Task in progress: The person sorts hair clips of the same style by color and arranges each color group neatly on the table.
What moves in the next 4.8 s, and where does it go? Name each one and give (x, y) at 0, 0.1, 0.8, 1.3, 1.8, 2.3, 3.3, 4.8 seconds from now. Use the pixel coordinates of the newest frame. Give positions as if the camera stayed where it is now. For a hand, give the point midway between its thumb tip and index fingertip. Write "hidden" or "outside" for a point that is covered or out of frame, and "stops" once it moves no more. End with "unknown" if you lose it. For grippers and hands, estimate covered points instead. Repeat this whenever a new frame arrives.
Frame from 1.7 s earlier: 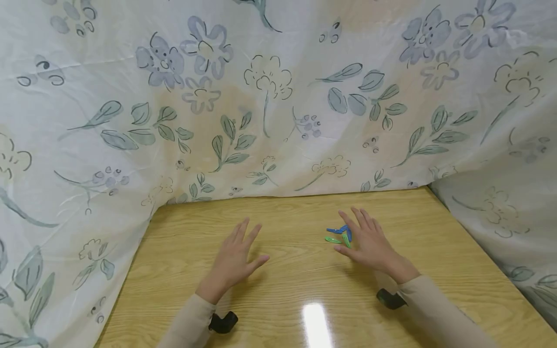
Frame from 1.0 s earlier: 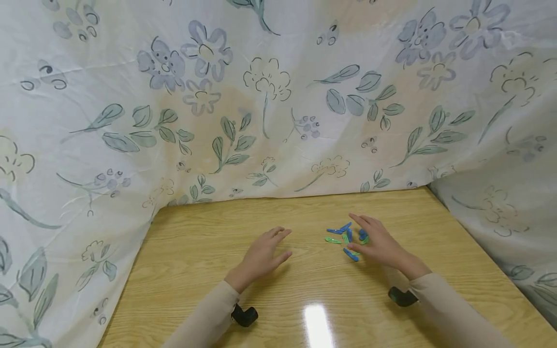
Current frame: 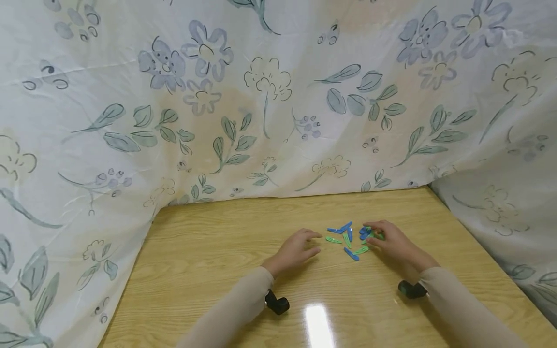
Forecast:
green hair clip: (333, 241) (333, 241) (333, 241) (334, 242) (331, 241) (331, 243) (332, 242) (317, 245)
left hand: (323, 244) (327, 245) (335, 243) (337, 242) (338, 243) (338, 244) (337, 243) (323, 247)

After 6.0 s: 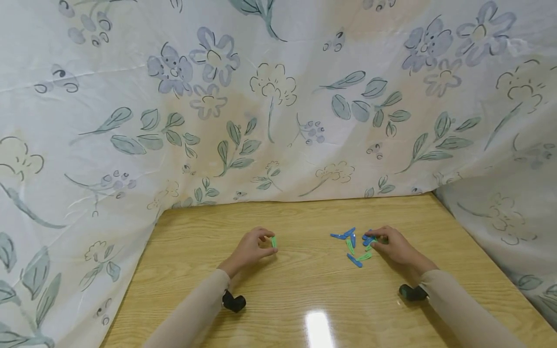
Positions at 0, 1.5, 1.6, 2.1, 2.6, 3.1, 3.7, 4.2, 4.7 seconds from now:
green hair clip: (274, 243) (241, 241) stops
left hand: (278, 244) (244, 242) (244, 242) (244, 243) (242, 242) (242, 244) stops

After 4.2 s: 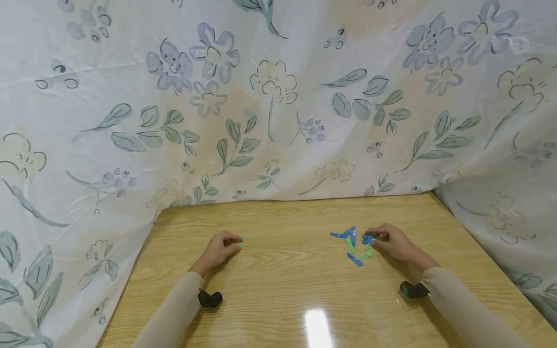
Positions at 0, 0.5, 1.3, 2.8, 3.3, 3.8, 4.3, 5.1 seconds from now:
green hair clip: (350, 246) (350, 246) (350, 246) (350, 246) (350, 247) (350, 246) (349, 244) (328, 239)
right hand: (371, 238) (372, 234) (369, 233) (352, 246) (352, 247) (351, 248) (350, 245) (330, 238)

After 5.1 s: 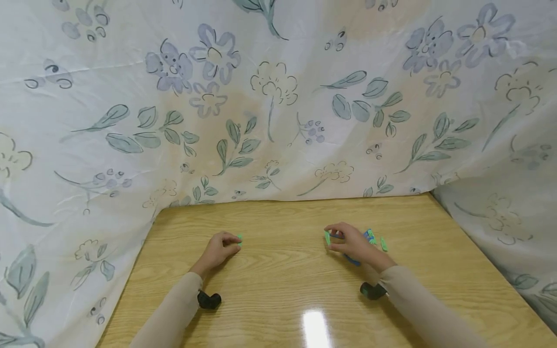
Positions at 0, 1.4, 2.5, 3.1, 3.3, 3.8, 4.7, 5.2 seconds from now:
green hair clip: (327, 240) (281, 245) (256, 239) (248, 239) stops
right hand: (328, 239) (281, 247) (256, 240) (247, 241) stops

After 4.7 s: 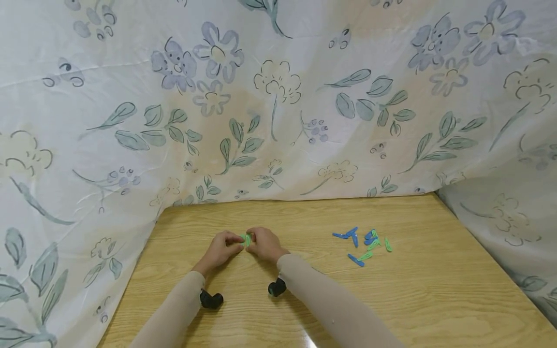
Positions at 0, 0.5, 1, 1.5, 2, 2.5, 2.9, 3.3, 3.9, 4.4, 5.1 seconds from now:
right hand: (247, 242) (247, 242) (247, 241) (247, 241) (249, 238) (254, 243) (258, 248) (266, 252) (282, 257) (297, 255) (317, 254)

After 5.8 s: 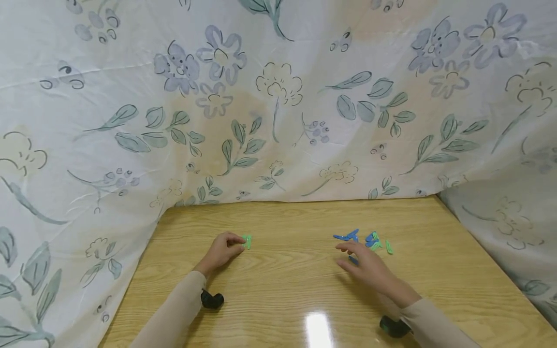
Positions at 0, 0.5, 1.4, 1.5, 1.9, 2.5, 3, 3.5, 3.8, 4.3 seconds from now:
green hair clip: (368, 258) (368, 258) (368, 258) (368, 258) (367, 256) (366, 258) (367, 260) (358, 252) (353, 251) (342, 246)
right hand: (339, 255) (356, 256) (372, 261) (372, 261) (369, 258) (367, 261) (368, 262) (359, 255) (354, 251) (343, 247)

